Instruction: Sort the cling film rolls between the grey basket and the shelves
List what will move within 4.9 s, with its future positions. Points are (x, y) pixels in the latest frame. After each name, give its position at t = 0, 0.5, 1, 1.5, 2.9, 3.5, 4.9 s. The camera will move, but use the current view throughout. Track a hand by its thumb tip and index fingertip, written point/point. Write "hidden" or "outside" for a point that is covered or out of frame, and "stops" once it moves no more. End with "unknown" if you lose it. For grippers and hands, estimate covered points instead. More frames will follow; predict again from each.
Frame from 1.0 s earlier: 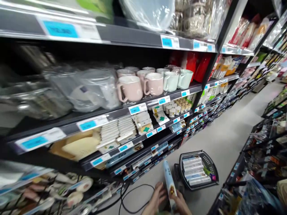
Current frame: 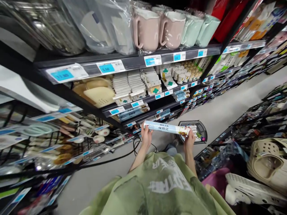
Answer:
light blue and white film roll: (167, 128) (165, 132) (163, 132) (163, 132) (162, 137) (159, 140) (159, 144)
left hand: (146, 124)/(147, 120) (143, 129)/(145, 125) (139, 131)/(141, 127) (143, 133)/(141, 126) (141, 139)/(140, 131) (137, 136)/(137, 136) (141, 140)/(139, 140)
right hand: (191, 129)/(188, 126) (188, 133)/(187, 131) (186, 135)/(187, 132) (186, 135)/(186, 131) (185, 133)/(183, 135) (177, 144)/(177, 134) (171, 142)/(173, 141)

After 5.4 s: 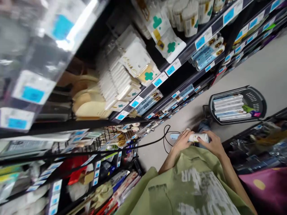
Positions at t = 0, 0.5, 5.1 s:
light blue and white film roll: (190, 137) (193, 110) (159, 88)
left hand: (194, 141)/(196, 133) (192, 113)/(197, 105) (168, 92)/(163, 89)
right hand: (198, 138)/(200, 134) (209, 116)/(208, 113) (208, 129)/(206, 131)

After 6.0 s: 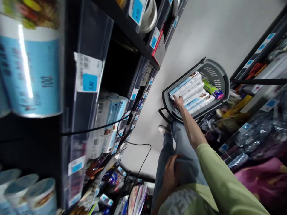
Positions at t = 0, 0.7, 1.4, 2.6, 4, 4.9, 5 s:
light blue and white film roll: (185, 86) (177, 137) outside hidden outside outside outside
left hand: (178, 161)/(181, 156) (185, 163)/(187, 158) outside outside outside outside outside

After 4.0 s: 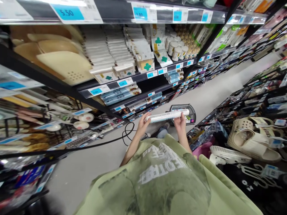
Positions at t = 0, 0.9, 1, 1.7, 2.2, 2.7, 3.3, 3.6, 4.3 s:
light blue and white film roll: (167, 116) (170, 119) (169, 119) (172, 122) (161, 95) (153, 83) hidden hidden (149, 77)
left hand: (151, 119)/(150, 113) (156, 125)/(155, 120) (156, 125)/(155, 119) (167, 126)/(171, 119) (158, 99)/(159, 93) (152, 86)/(151, 82) (151, 84)/(149, 78) (149, 83)/(148, 77) (167, 101)/(167, 99)
right hand: (181, 113)/(181, 112) (189, 115)/(188, 113) (188, 114)/(186, 113) (184, 121)/(186, 119) (180, 129)/(180, 128) (184, 125)/(183, 126) (182, 126)/(180, 127) stops

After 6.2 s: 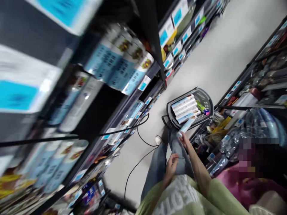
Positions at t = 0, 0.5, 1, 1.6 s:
light blue and white film roll: hidden (166, 167) outside outside
left hand: (178, 158)/(179, 155) (142, 186)/(147, 165) outside outside

